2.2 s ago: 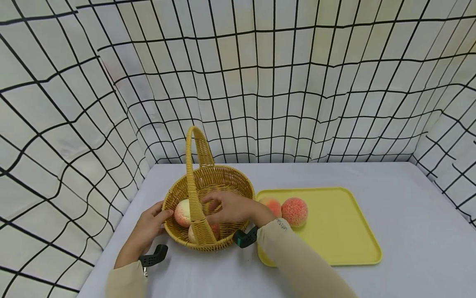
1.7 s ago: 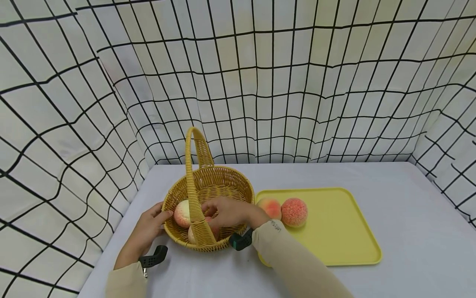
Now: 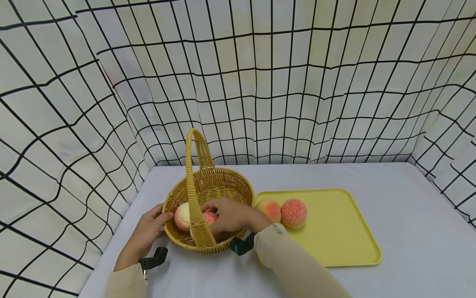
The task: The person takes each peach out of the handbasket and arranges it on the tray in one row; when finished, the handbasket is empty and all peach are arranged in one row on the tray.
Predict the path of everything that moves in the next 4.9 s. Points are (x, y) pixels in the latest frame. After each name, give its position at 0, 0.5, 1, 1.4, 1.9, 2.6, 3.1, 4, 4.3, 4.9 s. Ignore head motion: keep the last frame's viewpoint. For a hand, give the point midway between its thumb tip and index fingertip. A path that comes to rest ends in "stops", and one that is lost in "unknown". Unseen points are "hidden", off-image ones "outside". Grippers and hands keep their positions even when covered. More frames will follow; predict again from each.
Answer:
cream peach with red speckles: (205, 223) (214, 216) (221, 212) (230, 208) (242, 205) (267, 201) (280, 201) (306, 198) (311, 198) (319, 199)
right hand: (191, 224) (200, 215) (208, 208) (216, 203) (229, 200) (256, 195) (269, 195) (295, 192) (300, 192) (307, 192)

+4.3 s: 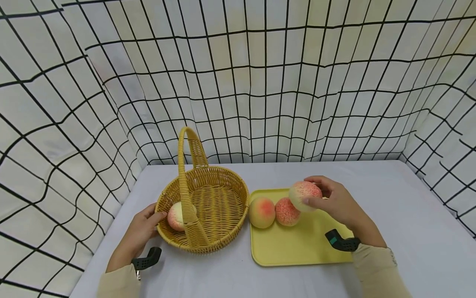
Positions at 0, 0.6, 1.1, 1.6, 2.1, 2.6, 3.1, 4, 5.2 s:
cream peach with red speckles: (305, 196) (312, 197) (314, 199) (315, 201) (314, 204) stops
right hand: (294, 190) (301, 190) (302, 192) (302, 194) (301, 197) stops

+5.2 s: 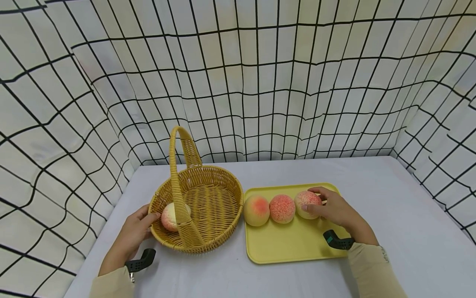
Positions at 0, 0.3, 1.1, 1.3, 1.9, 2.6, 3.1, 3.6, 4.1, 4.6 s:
right hand: (295, 198) (296, 197) (296, 182) unknown

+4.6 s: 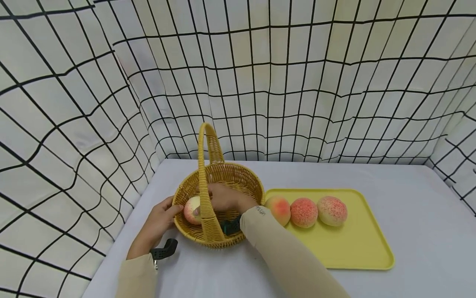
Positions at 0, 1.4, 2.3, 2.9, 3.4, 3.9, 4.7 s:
cream peach with pink blush: (196, 209) (200, 212) (202, 214) (210, 201) (219, 195) (226, 193) (241, 190)
right hand: (188, 205) (187, 207) (190, 209) (199, 200) (206, 196) (213, 191) (228, 188)

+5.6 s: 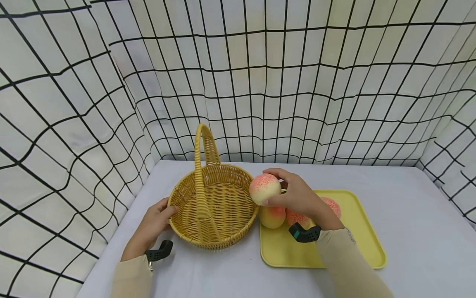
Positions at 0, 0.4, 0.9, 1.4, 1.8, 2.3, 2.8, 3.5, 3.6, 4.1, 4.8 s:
cream peach with pink blush: (265, 190) (280, 191) (308, 189) (336, 192) (353, 196) (358, 202) (356, 206) (354, 208) stops
right hand: (253, 187) (269, 188) (295, 186) (324, 186) (340, 191) (346, 196) (344, 201) (342, 203) stops

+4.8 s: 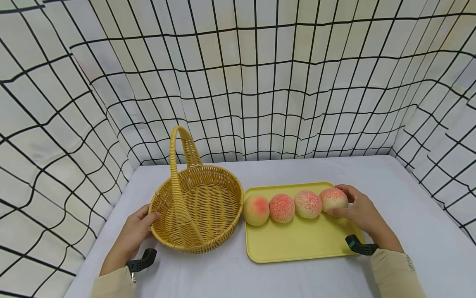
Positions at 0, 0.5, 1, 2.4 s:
left hand: (152, 206) (151, 207) (148, 201) (132, 188)
right hand: (320, 197) (321, 194) (327, 185) (342, 175)

